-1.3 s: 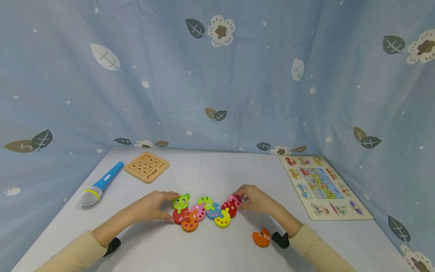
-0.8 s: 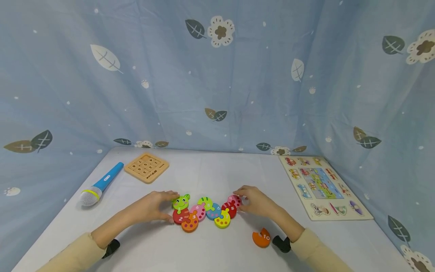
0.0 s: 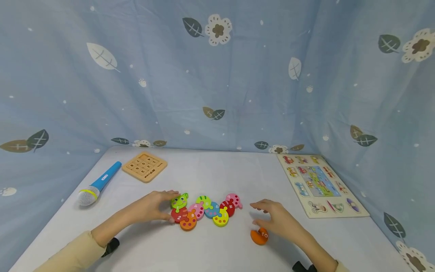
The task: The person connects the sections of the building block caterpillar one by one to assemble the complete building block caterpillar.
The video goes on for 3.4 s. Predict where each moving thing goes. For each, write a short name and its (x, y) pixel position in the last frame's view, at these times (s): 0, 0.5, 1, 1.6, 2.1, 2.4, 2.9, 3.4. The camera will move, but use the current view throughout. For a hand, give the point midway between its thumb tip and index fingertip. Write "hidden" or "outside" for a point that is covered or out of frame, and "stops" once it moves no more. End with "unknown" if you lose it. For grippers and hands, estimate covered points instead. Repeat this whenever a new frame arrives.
orange caterpillar tail block: (259, 236) (259, 236) (259, 236) (259, 235) (257, 231) (254, 226) (252, 217) (247, 211)
right hand: (250, 217) (258, 231) (259, 242) (257, 241) (254, 236) (252, 230) (250, 219) (245, 213)

